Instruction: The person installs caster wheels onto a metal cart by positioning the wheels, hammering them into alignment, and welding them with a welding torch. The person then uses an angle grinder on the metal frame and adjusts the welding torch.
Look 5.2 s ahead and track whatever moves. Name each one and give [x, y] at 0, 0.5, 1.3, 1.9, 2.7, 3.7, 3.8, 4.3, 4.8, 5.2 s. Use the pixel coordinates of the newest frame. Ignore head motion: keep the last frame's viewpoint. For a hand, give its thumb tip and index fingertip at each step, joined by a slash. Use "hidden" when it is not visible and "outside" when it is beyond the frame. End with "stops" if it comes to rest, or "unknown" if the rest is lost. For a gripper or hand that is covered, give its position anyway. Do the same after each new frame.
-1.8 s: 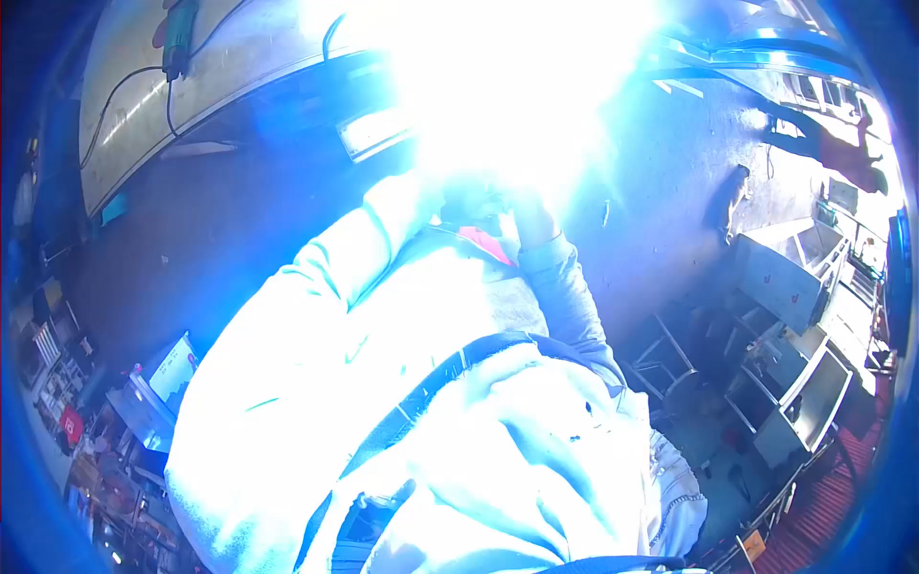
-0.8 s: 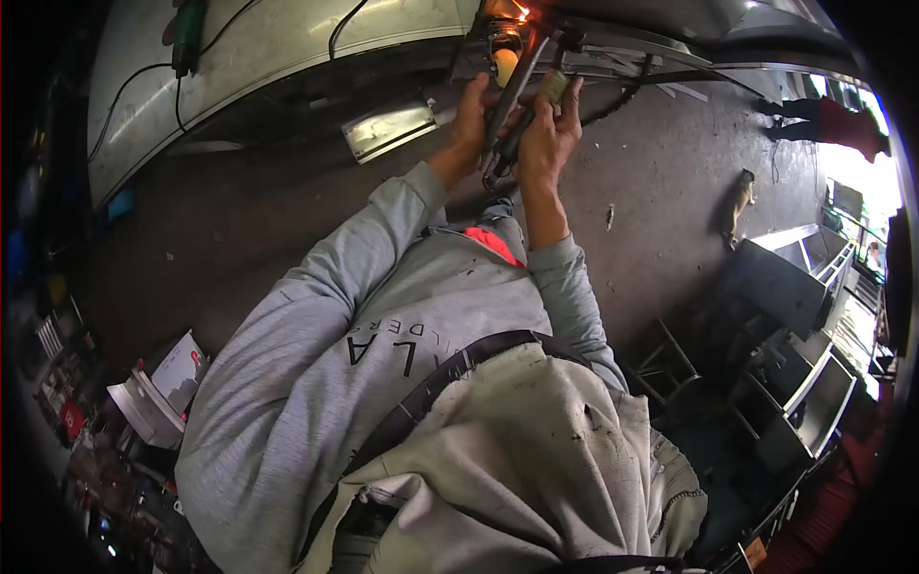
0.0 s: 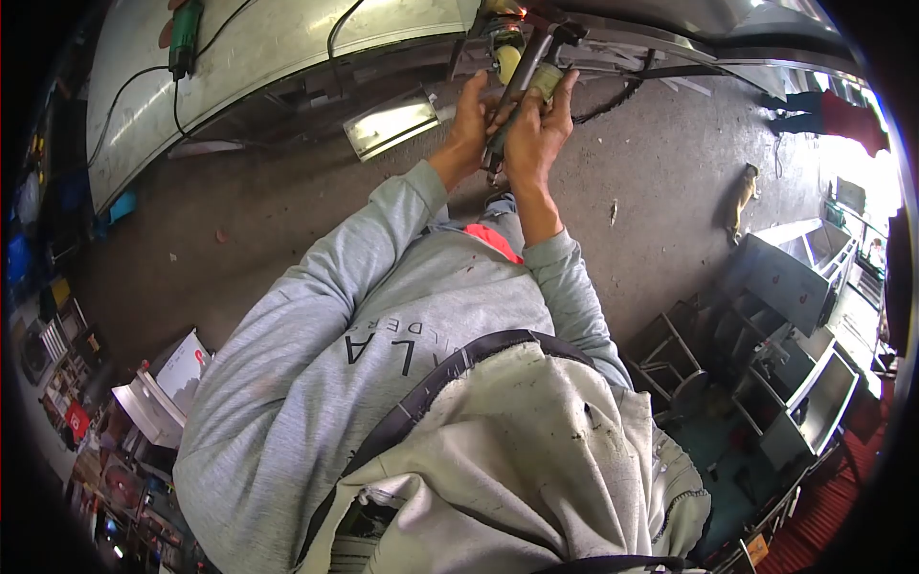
welding torch with black cable: [541, 86] [554, 90] [571, 95] [546, 85] hidden [637, 154] [653, 167] [741, 223] [841, 313] [831, 318]
metal claw hammer: [523, 72] [521, 73] [520, 74] [521, 71] hidden [517, 60] [520, 55] [552, 80] [684, 113] [738, 99]
left hand: [476, 71]/[518, 101] [456, 100]/[491, 123] [484, 74]/[514, 106] [482, 72]/[516, 98] [467, 87]/[498, 103] [509, 101]/[493, 107] [507, 100]/[487, 99] [531, 109]/[508, 97] [669, 139]/[650, 112] [729, 117]/[717, 98]
right hand: [532, 90]/[571, 71] [522, 92]/[558, 67] [560, 97]/[583, 88] [533, 90]/[573, 72] [527, 94]/[567, 68] [620, 154]/[639, 146] [636, 165]/[650, 158] [730, 217]/[733, 214] [841, 308]/[844, 305] [822, 291]/[818, 283]

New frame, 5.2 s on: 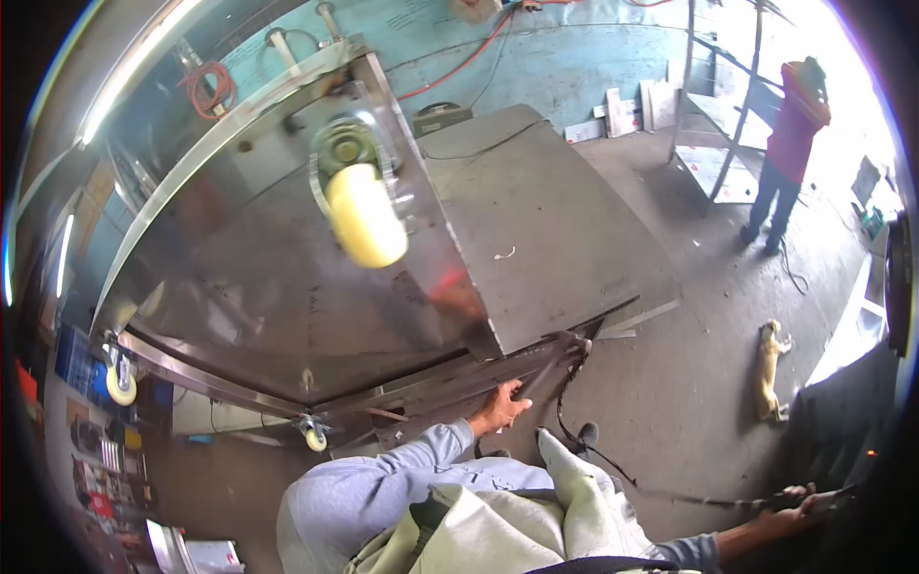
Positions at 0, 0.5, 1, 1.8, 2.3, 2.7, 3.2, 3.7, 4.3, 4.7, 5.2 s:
welding torch with black cable: [827, 499] [812, 275] [825, 228] [615, 235] [595, 238] [601, 271] stops
metal claw hammer: [543, 370] [560, 296] [556, 277] [564, 278] stops
left hand: [530, 402]/[525, 386] [565, 321]/[555, 318] [559, 308]/[547, 302] [568, 411]/[557, 402] [472, 535]/[474, 536] [404, 543]/[402, 536] [442, 540]/[441, 535] [286, 467]/[286, 463] [237, 387]/[232, 386] [240, 336]/[227, 324] [227, 356]/[221, 356]
right hand: [803, 477]/[800, 466] [803, 335]/[795, 316] [811, 294]/[805, 288] [607, 244]/[604, 235] [595, 258]/[605, 242] [631, 333]/[623, 319] [574, 460]/[566, 457] [544, 444]/[544, 436] [490, 455]/[497, 446] [444, 552]/[452, 541] [443, 545]/[454, 538]

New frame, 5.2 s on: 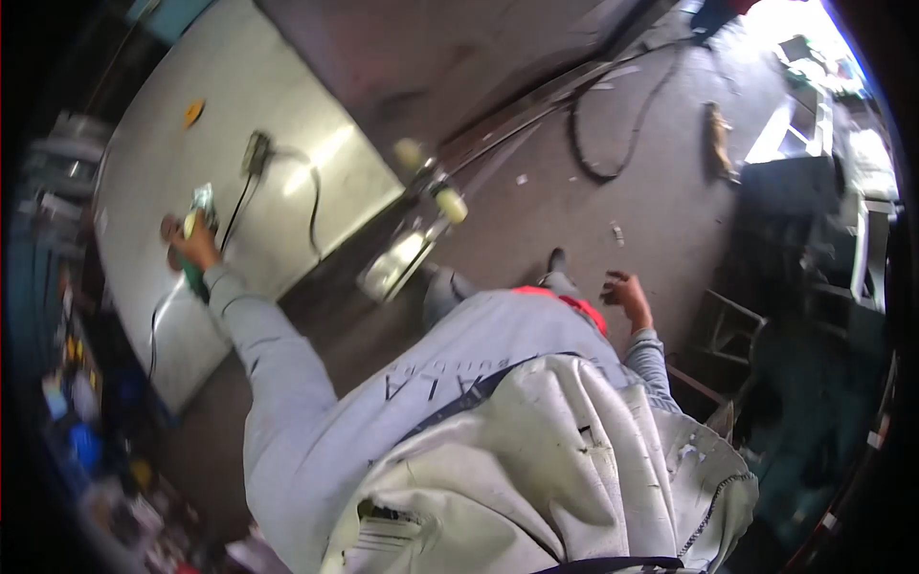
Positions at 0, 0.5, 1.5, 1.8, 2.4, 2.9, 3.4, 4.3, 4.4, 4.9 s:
cream caster wheel with metal bracket: [198, 214] [466, 300] [647, 147] [635, 107] [605, 87] [604, 82] [614, 76] stops
left hand: [201, 208]/[189, 220] [480, 308]/[449, 310] [655, 143]/[653, 140] [634, 103]/[636, 103] [606, 86]/[603, 84] [603, 83]/[599, 84] [610, 80]/[612, 77] [615, 74]/[608, 72] [612, 76]/[611, 73] [611, 63]/[605, 68]
right hand: [607, 283]/[603, 274] [590, 238]/[570, 233] [660, 151]/[656, 136] [649, 111]/[642, 97] [623, 89]/[617, 80] [625, 84]/[616, 80] [628, 84]/[622, 64] [643, 86]/[631, 76] [650, 90]/[637, 79] [714, 87]/[705, 89]

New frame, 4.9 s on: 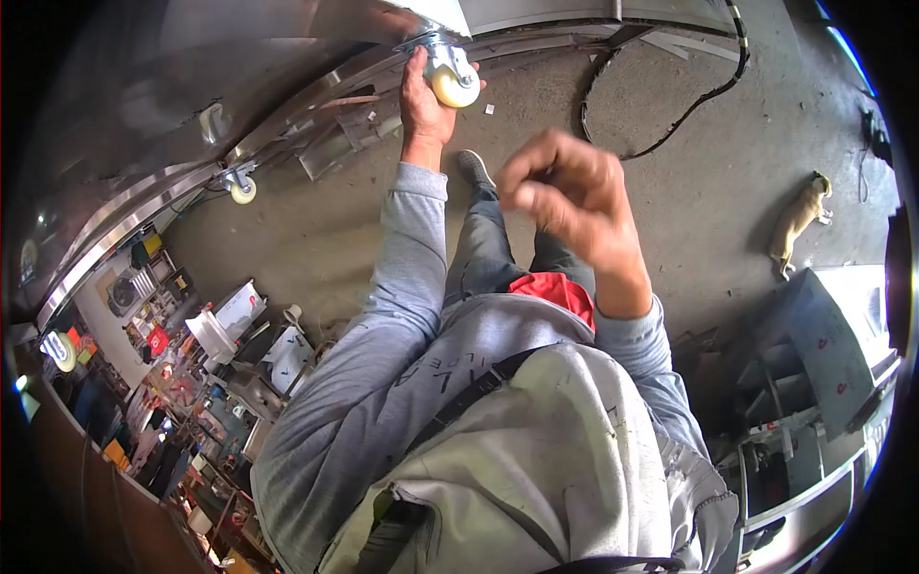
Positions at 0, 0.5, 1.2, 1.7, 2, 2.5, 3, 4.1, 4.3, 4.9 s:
welding torch with black cable: outside outside outside [524, 216] [429, 293] [391, 315] [486, 267] outside outside outside
cream caster wheel with metal bracket: [448, 72] [452, 66] [453, 60] [462, 41] [483, 40] [486, 41] [440, 87] outside outside outside
left hand: [411, 48]/[443, 43] [419, 50]/[438, 48] [429, 45]/[442, 52] [441, 45]/[447, 50] [453, 46]/[454, 43] [464, 40]/[462, 42] [398, 76]/[415, 73] outside outside [238, 250]/[236, 244]
right hand: [516, 196]/[510, 181] outside [764, 2]/outside [637, 207]/[636, 192] [614, 251]/[616, 239] [596, 275]/[602, 268] [560, 230]/[568, 227] outside outside [711, 54]/[727, 24]

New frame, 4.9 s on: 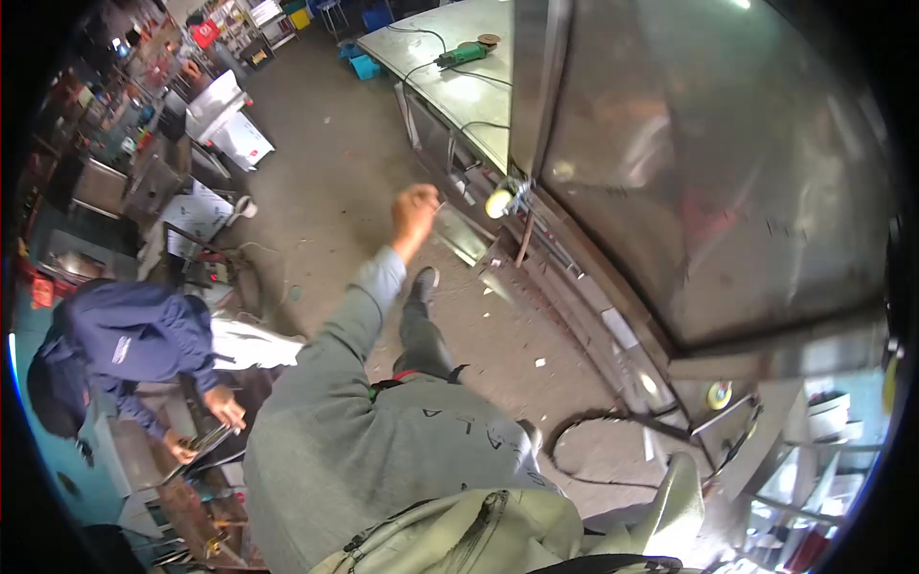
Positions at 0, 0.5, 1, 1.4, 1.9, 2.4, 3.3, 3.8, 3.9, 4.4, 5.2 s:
green angle grinder: [465, 53] [461, 51] [446, 55] [455, 236] [609, 406] [664, 421] [661, 398] [657, 398] [657, 395] [659, 398] [665, 405]
left hand: [427, 198]/[434, 194] [456, 69]/[442, 49] [437, 73]/[428, 79] [410, 242]/[425, 243] [521, 366]/[564, 376] [610, 413]/[622, 425] [618, 406]/[623, 409] [620, 415]/[625, 416] stops
right hand: [707, 474]/[725, 468] [451, 415]/[457, 412] [447, 318]/[459, 319] [425, 253]/[453, 243] [590, 360]/[586, 358] [616, 352]/[619, 352] [612, 331]/[617, 334] [607, 331]/[615, 338] [606, 328]/[614, 335] [605, 329]/[616, 337] [621, 349]/[624, 343]

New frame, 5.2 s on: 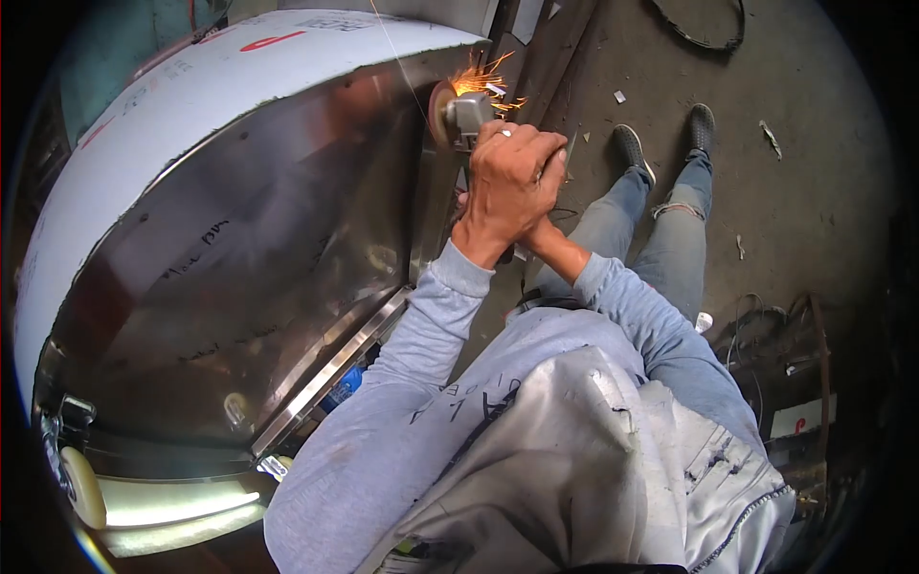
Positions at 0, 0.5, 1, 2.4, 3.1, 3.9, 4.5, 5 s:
metal claw hammer: hidden hidden outside outside outside [509, 30] [517, 116] [523, 121]
green angle grinder: [478, 142] [493, 124] [552, 175] [468, 370] hidden hidden hidden hidden
left hand: [562, 154]/[562, 141] [575, 142]/[575, 129] [563, 280]/[561, 231] [491, 382]/[492, 373] [401, 286]/[401, 292] [433, 241]/[405, 218] [438, 215]/[417, 192] [435, 211]/[420, 191]
right hand: [475, 191]/[471, 175] [476, 185]/[489, 157] [541, 163]/[537, 172] [624, 185]/[618, 168] [585, 8]/outside outside [499, 161]/[493, 173] [519, 166]/[502, 177]

